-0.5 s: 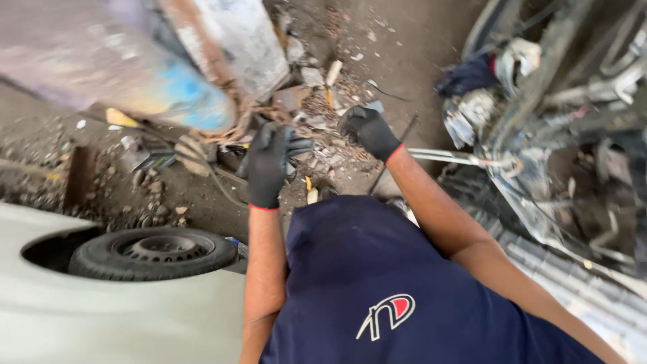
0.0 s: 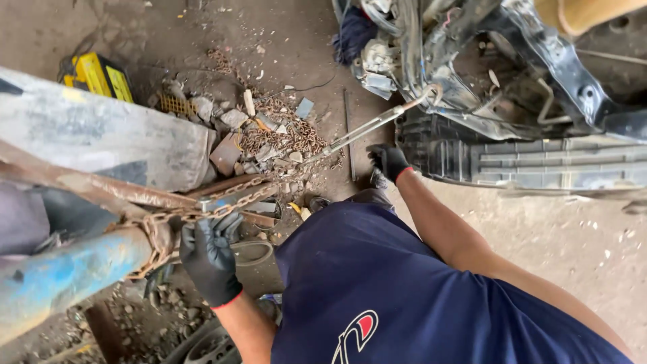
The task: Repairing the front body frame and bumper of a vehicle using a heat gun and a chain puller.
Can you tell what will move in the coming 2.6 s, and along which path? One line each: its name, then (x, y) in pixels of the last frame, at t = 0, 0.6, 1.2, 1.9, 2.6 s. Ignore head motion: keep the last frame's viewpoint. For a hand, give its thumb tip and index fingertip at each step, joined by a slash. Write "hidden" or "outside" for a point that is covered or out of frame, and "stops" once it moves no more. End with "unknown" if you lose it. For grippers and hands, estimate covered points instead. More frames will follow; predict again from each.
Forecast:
metal turnbuckle with hook: (372, 124) (366, 122) (417, 135) (459, 131) (460, 133)
rusty pulling chain: (224, 200) (226, 202) (216, 201) (248, 209) (243, 207)
left hand: (202, 225)/(209, 223) (200, 227)/(205, 220) (192, 226)/(196, 214) (191, 238)/(196, 221) (220, 229)/(214, 214)
right hand: (373, 145)/(367, 149) (367, 112)/(367, 112) (411, 139)/(411, 145) (485, 117)/(467, 133) (505, 113)/(487, 140)

